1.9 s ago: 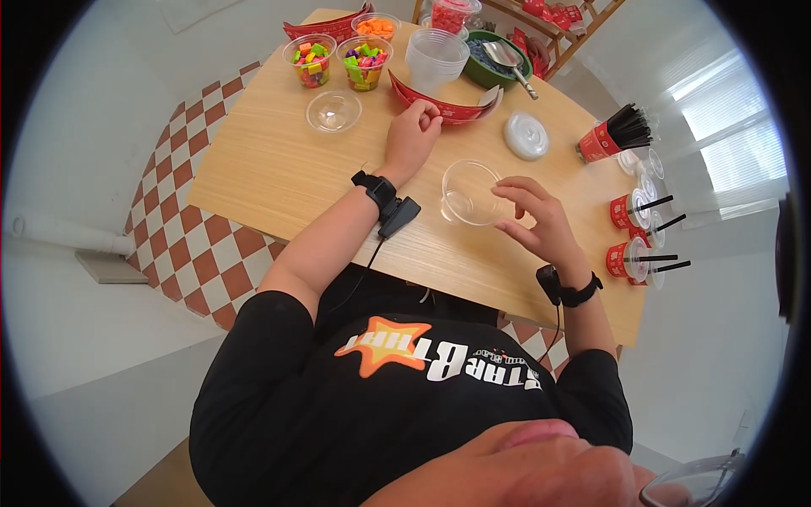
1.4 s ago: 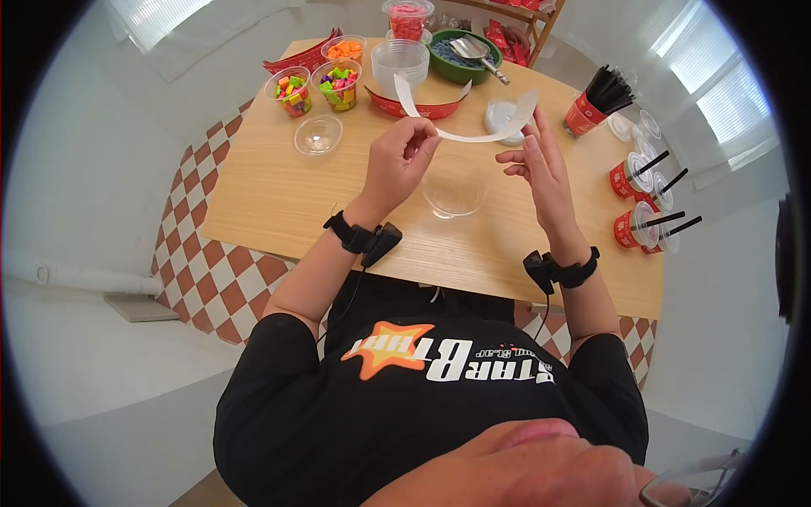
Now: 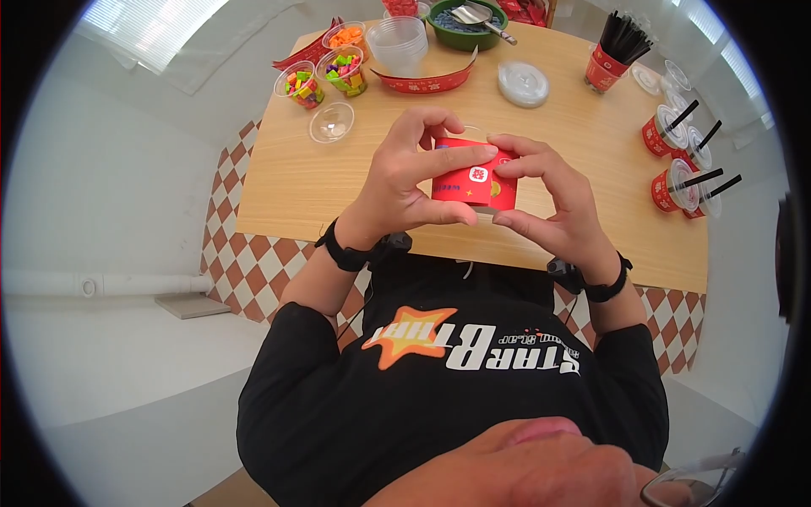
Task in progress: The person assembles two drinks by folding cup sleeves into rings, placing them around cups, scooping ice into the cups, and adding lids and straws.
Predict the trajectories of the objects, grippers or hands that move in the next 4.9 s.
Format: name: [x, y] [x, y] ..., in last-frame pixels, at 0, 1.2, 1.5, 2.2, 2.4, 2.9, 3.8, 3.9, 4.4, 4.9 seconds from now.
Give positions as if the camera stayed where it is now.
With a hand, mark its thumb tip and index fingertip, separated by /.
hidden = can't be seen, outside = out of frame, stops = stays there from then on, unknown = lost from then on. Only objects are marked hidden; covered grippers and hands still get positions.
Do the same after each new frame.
clear plastic cup: hidden [466, 159] [519, 118] [461, 127] stops
red paper cup sleeve: [474, 175] [416, 120] [454, 134] [461, 148] [461, 147] [455, 148] stops
left hand: [478, 230]/[487, 153] [402, 107]/[410, 105] [446, 118]/[452, 125] [447, 103]/[478, 103] stops
right hand: [495, 220]/[504, 171] [484, 197]/[487, 174] [529, 159]/[536, 146] [480, 156]/[484, 135] [487, 110]/[495, 77] [493, 34]/[498, 24] [498, 8]/[506, 11] [500, 9]/[507, 11] [498, 10]/[508, 11] [494, 12]/[503, 13]

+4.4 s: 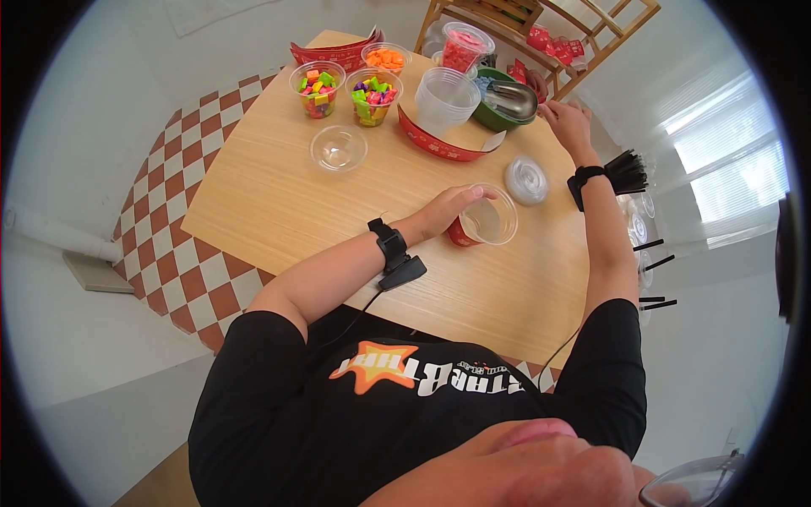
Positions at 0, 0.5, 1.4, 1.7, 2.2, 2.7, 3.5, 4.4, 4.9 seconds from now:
metal ice scoop: [512, 100] [510, 96] [504, 94] [512, 101] [538, 164] [518, 104] stops
clear flat plastic lid: [526, 180] [526, 180] [526, 180] [526, 180] [526, 180] [526, 180] [527, 179] [538, 176] [498, 208]
right hand: [540, 108]/[545, 110] [534, 107]/[539, 110] [528, 108]/[527, 115] [540, 115]/[536, 125] [578, 172]/[575, 175] [539, 124]/[534, 128] [531, 198]/[533, 196] [555, 185]/[558, 183] [519, 203]/[515, 191]

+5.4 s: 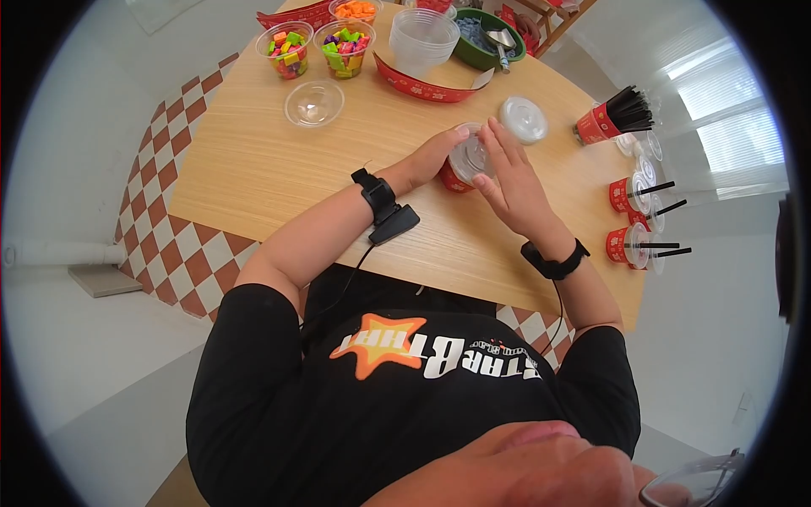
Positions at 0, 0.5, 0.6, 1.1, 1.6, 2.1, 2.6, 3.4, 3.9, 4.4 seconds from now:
red paper cup sleeve: [455, 179] [455, 181] [456, 180] [456, 181] [456, 181] [461, 183] [471, 194] [483, 262] [477, 221] [505, 240]
black straw: hidden hidden hidden [643, 113] [601, 117] [492, 151] [481, 140] [502, 150] stops
left hand: [465, 127]/[489, 135] [468, 135]/[488, 135] [468, 135]/[487, 135] [466, 134]/[486, 135] [466, 137]/[488, 134] [472, 136]/[492, 138] [449, 126]/[467, 130] [461, 217]/[479, 201] [420, 162]/[430, 123] [490, 237]/[517, 216]
right hand: [473, 178]/[486, 128] [572, 118]/[595, 97] [615, 112]/[635, 106] [633, 115]/[644, 116] [655, 112]/[663, 107] [511, 151]/[526, 126] [498, 196]/[535, 152] [516, 248]/[534, 221] [543, 296]/[539, 198] [496, 277]/[524, 221]

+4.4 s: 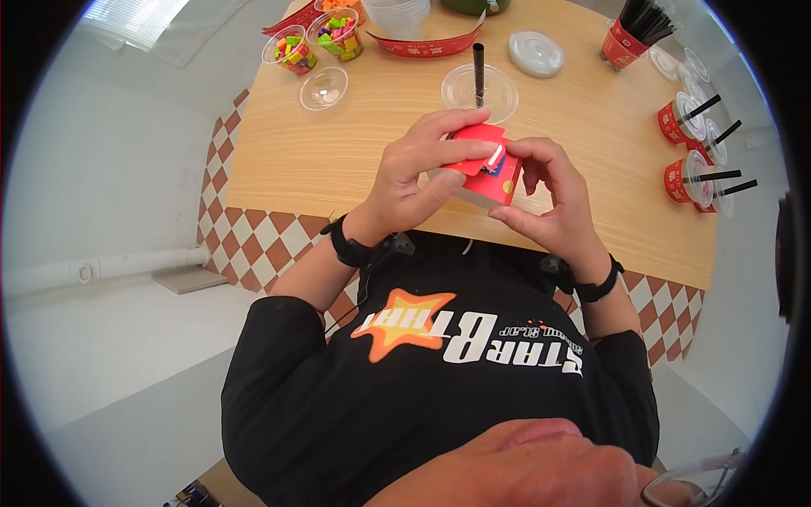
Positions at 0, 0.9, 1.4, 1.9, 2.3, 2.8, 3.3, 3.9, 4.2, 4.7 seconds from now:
red paper cup sleeve: [484, 165] [494, 165] [492, 160] [498, 161] [495, 159] [483, 184] [478, 187] [437, 160] [429, 160] [423, 161]
black straw: [479, 76] [479, 76] [479, 76] [479, 76] [479, 76] [479, 76] [479, 76] [478, 77] [477, 74] [496, 63]
left hand: [452, 161]/[481, 133] [475, 182]/[495, 158] [464, 170]/[487, 154] [467, 179]/[485, 148] [472, 165]/[478, 148] [459, 156]/[463, 149] [465, 158]/[470, 153] [430, 137]/[438, 133] [429, 137]/[435, 130] [405, 117]/[433, 114]
right hand: [493, 210]/[511, 143] [497, 193]/[509, 145] [497, 173]/[514, 148] [500, 169]/[521, 158] [496, 167]/[509, 157] [490, 159]/[496, 153] [476, 164]/[491, 159] [490, 122]/[500, 91] [483, 125]/[490, 91] [491, 133]/[500, 88]

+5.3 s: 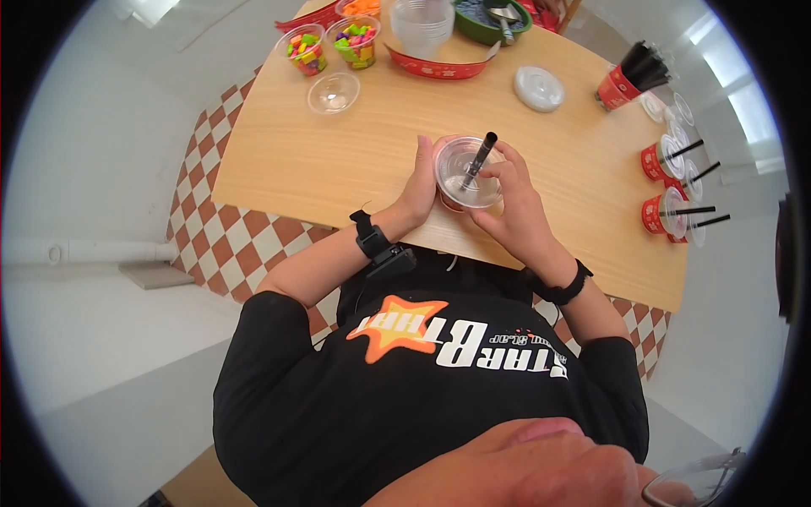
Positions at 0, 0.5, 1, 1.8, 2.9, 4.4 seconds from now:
clear plastic cup: [466, 176] [636, 164] [639, 153] [668, 272] [681, 272] [681, 272]
red paper cup sleeve: [454, 203] [622, 171] [627, 158] [658, 268] [670, 271] [670, 271]
clear flat plastic lid: [470, 171] [643, 161] [647, 151] [676, 272] [690, 272] [690, 272]
black straw: [479, 160] [661, 156] [662, 142] [693, 271] [707, 269] [707, 269]
red paper cup sleeve: hidden [441, 67] [441, 67] [441, 67] [450, 69] [513, 136]
left hand: [419, 131]/[471, 140] [503, 149]/[513, 157] [499, 150]/[507, 155] [501, 153]/[509, 160] [449, 73]/[440, 67] [473, 106]/[493, 70]
right hand: [476, 209]/[488, 171] [626, 180]/[650, 171] [633, 161]/[654, 157] [662, 275]/[679, 283] [565, 172]/[569, 161] [549, 197]/[566, 148]

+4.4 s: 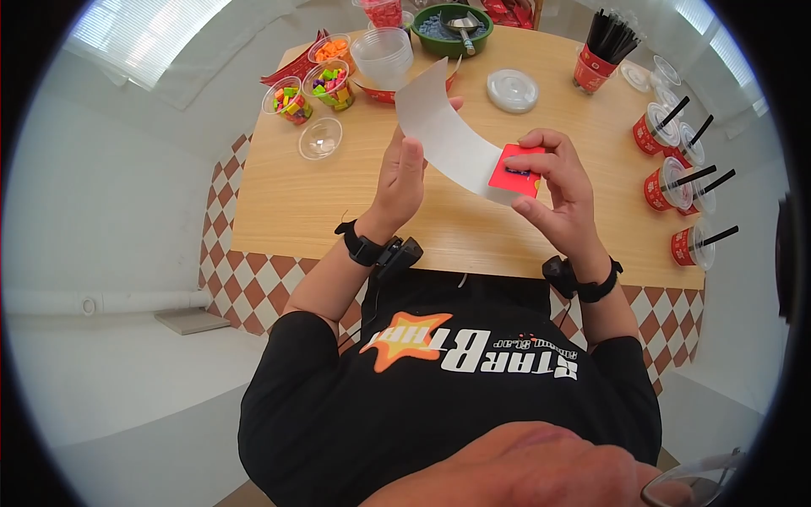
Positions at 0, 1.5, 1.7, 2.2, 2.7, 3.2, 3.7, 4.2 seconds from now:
red paper cup sleeve: [471, 150] [485, 204] [487, 202] [487, 206] [483, 204] [483, 200] [459, 166] [465, 169]
left hand: [413, 135]/[434, 92] [465, 214]/[494, 189] [468, 209]/[493, 183] [482, 219]/[489, 183] [474, 198]/[482, 174] [477, 174]/[479, 169] [447, 147]/[456, 142] [453, 149]/[470, 140]
right hand: [509, 202]/[517, 149] [488, 230]/[514, 199] [501, 206]/[514, 191] [509, 204]/[514, 191] [503, 195]/[501, 179] [493, 177]/[503, 174] [468, 110]/[467, 96] [386, 61]/[380, 49]

